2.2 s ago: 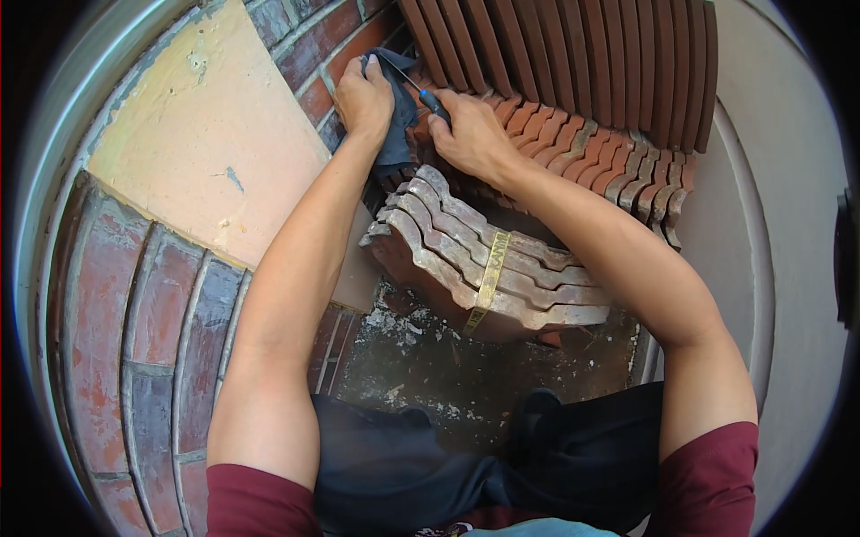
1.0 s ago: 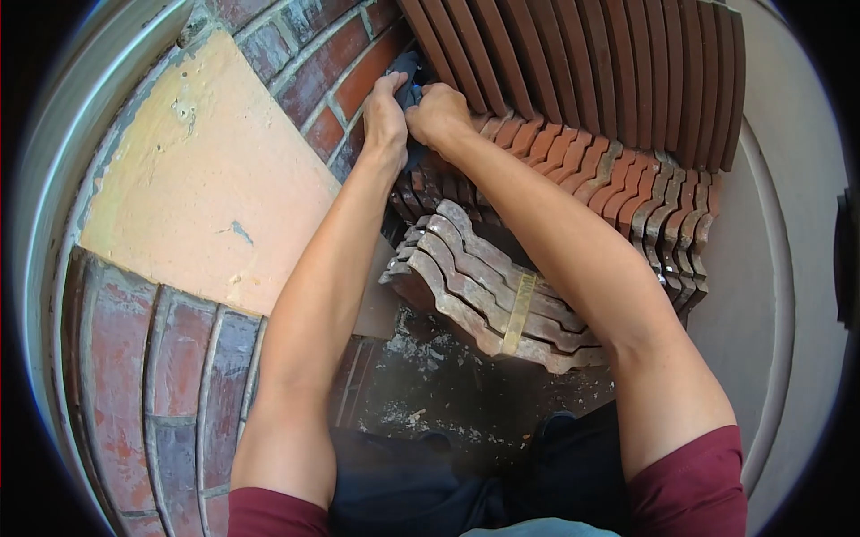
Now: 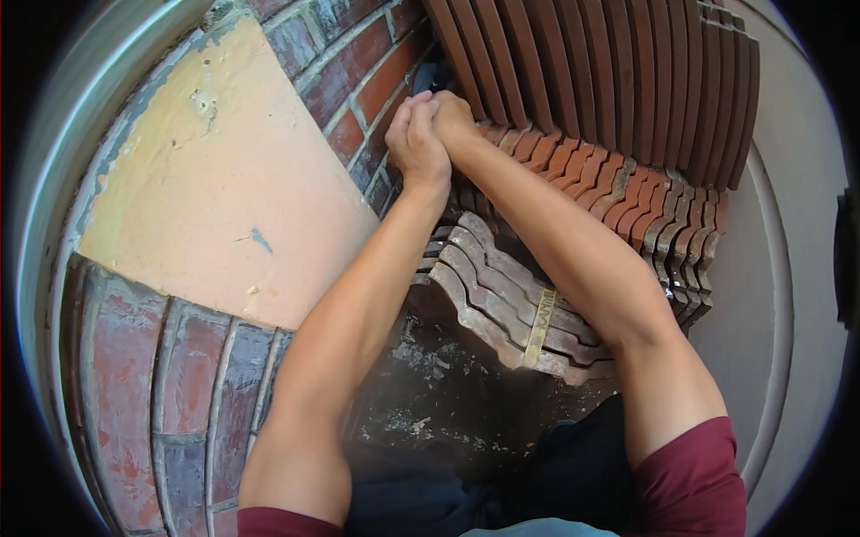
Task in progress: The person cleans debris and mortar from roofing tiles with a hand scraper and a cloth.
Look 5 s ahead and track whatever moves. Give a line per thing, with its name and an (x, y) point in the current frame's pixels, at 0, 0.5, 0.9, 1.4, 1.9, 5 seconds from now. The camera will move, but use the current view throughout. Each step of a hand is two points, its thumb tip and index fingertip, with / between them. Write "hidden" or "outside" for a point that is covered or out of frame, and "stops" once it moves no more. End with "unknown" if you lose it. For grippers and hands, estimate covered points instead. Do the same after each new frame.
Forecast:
blue-handled metal scraper: hidden hidden (440, 123) (504, 146) (550, 153) (547, 151)
dark blue-grey cloth: (427, 78) (428, 67) (428, 102) (441, 162) (433, 168) (435, 125)
left hand: (426, 102)/(430, 91) (417, 84)/(431, 78) (429, 129)/(428, 113) (426, 142)/(412, 110) (431, 121)/(416, 97) (418, 101)/(416, 67)
right hand: (415, 109)/(423, 110) (408, 96)/(421, 100) (440, 154)/(442, 134) (539, 169)/(518, 153) (577, 177)/(577, 155) (578, 174)/(574, 148)

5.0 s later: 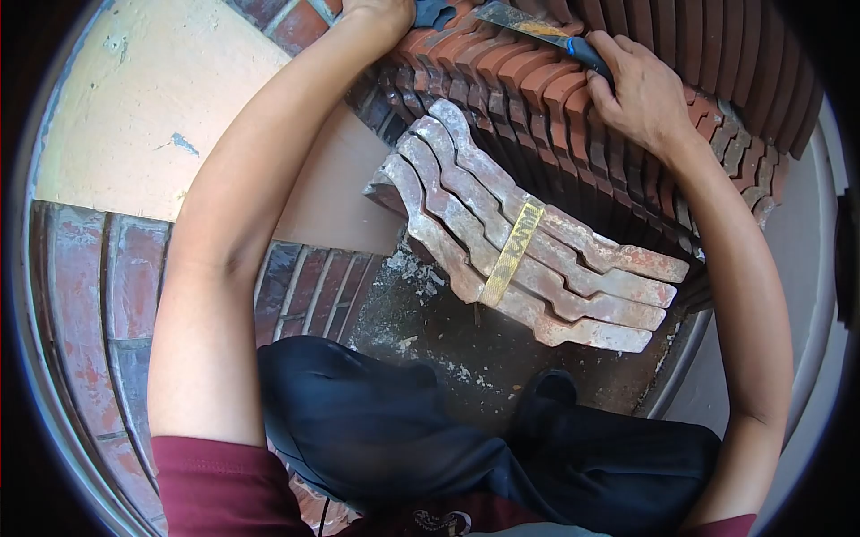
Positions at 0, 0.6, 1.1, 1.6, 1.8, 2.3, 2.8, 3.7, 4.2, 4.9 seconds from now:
dark blue-grey cloth: (430, 13) hidden hidden hidden (445, 5) (438, 6) outside outside outside outside

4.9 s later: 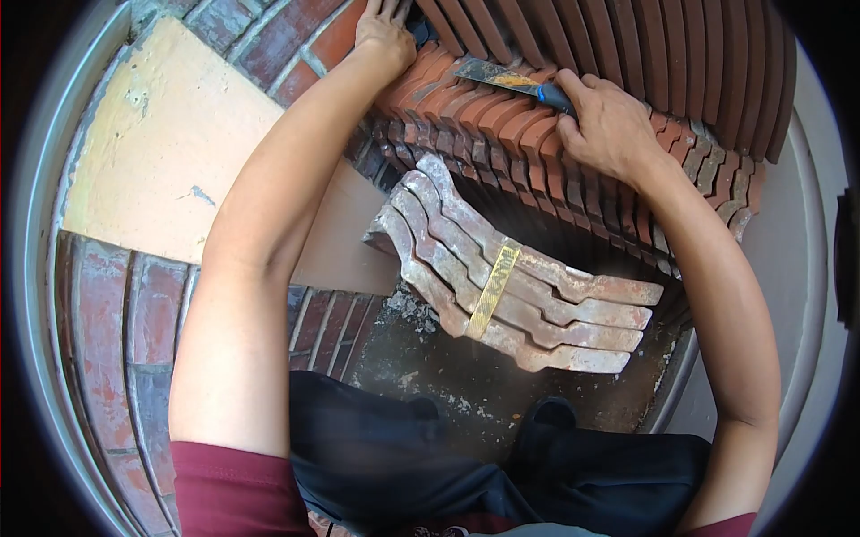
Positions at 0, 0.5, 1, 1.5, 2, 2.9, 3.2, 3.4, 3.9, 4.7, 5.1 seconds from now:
blue-handled metal scraper: (533, 90) (532, 93) (462, 81) (426, 54) (416, 44) (420, 42) (469, 65) (466, 71) (470, 86) (512, 81) (512, 80)
dark blue-grey cloth: (418, 31) (417, 31) (407, 38) (401, 48) (394, 49) (374, 42) (390, 51) (400, 56) (402, 77) (411, 38) hidden
left hand: (412, 45)/(409, 25) (407, 39)/(402, 22) (397, 62)/(397, 58) (404, 74)/(394, 48) (414, 78)/(403, 61) (362, 40)/(362, 26) (402, 62)/(402, 48) (397, 61)/(401, 50) (362, 60)/(363, 42) (408, 48)/(399, 40) (405, 38)/(408, 22)
right hand: (568, 116)/(568, 85) (565, 114)/(567, 85) (490, 115)/(488, 77) (415, 86)/(441, 78) (410, 64)/(436, 62) (430, 66)/(453, 53) (492, 97)/(500, 58) (491, 101)/(499, 64) (509, 104)/(511, 86) (543, 102)/(547, 84) (545, 105)/(545, 85)

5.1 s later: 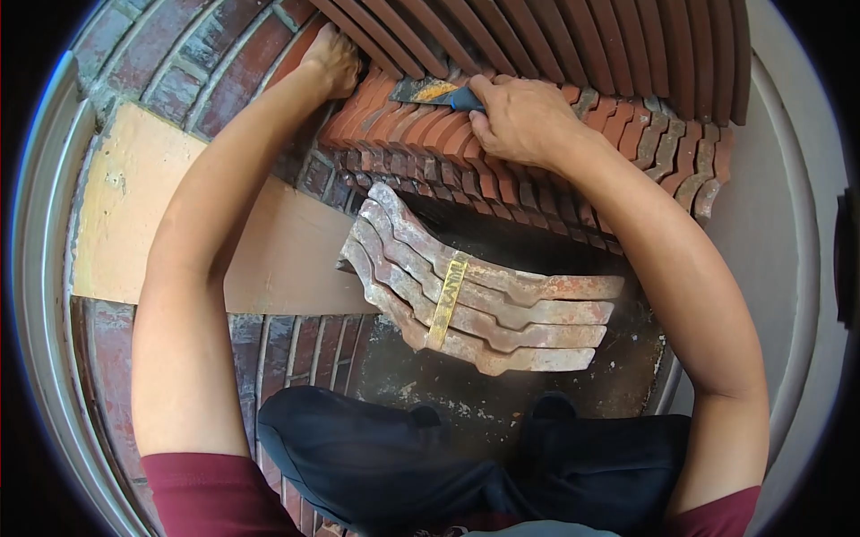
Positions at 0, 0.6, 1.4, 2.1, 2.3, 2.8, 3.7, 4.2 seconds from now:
left hand: (351, 68)/(353, 50) (348, 51)/(360, 29) (388, 20)/(395, 1) outside (390, 8)/outside (367, 57)/(377, 27) (356, 69)/(379, 28) (356, 60)/(379, 17)

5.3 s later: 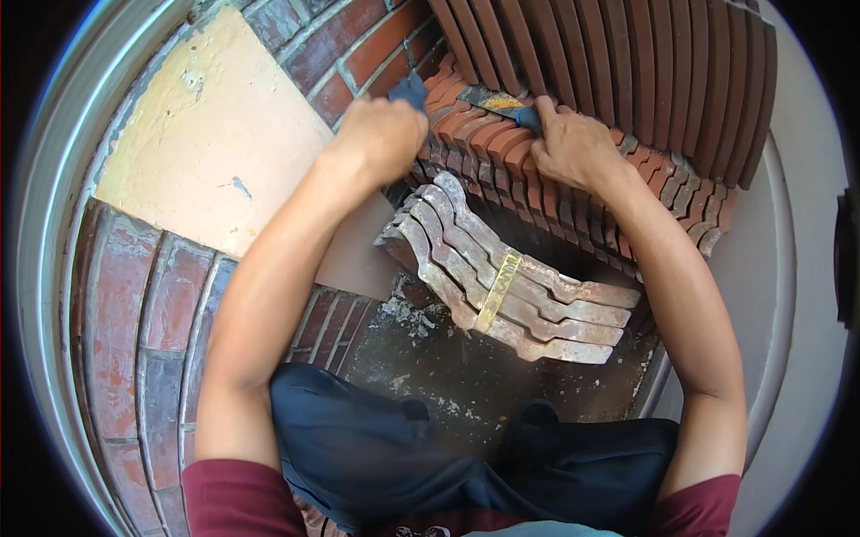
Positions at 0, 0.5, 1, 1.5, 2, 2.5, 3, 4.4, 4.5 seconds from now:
blue-handled metal scraper: (515, 111) (503, 118) (416, 74) (407, 80) (411, 77) (412, 61) (416, 66) stops
dark blue-grey cloth: (408, 94) (407, 133) (394, 137) (399, 136) (404, 135) stops
left hand: (394, 143)/(398, 138) (439, 172)/(452, 167) (439, 173)/(450, 151) (440, 171)/(450, 149) (441, 170)/(450, 152) (440, 169)/(450, 147) (438, 169)/(448, 154) stops
right hand: (542, 137)/(548, 110) (538, 153)/(529, 119) (442, 83)/(434, 58) (414, 82)/(406, 63) (416, 77)/(409, 56) (416, 69)/(416, 48) (419, 74)/(420, 53) (424, 64)/(428, 50) (426, 68)/(431, 53)

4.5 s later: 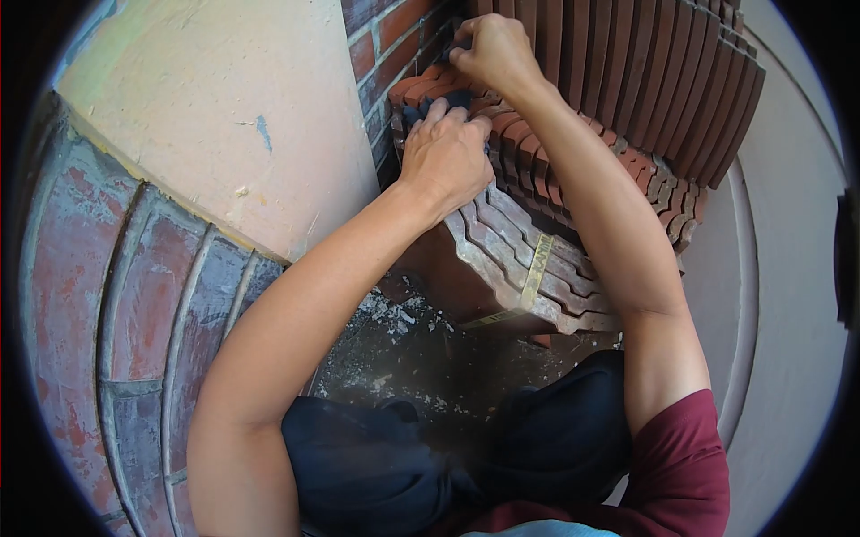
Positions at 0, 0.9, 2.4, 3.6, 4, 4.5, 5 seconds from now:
blue-handled metal scraper: (453, 46) (449, 40) (456, 50) (461, 27) (465, 15) (459, 49) (445, 52)
right hand: (458, 48)/(463, 35) (458, 47)/(454, 26) (460, 50)/(465, 31) (469, 31)/(473, 11) (477, 22)/(486, 4) (479, 56)/(466, 36) (461, 61)/(447, 46)

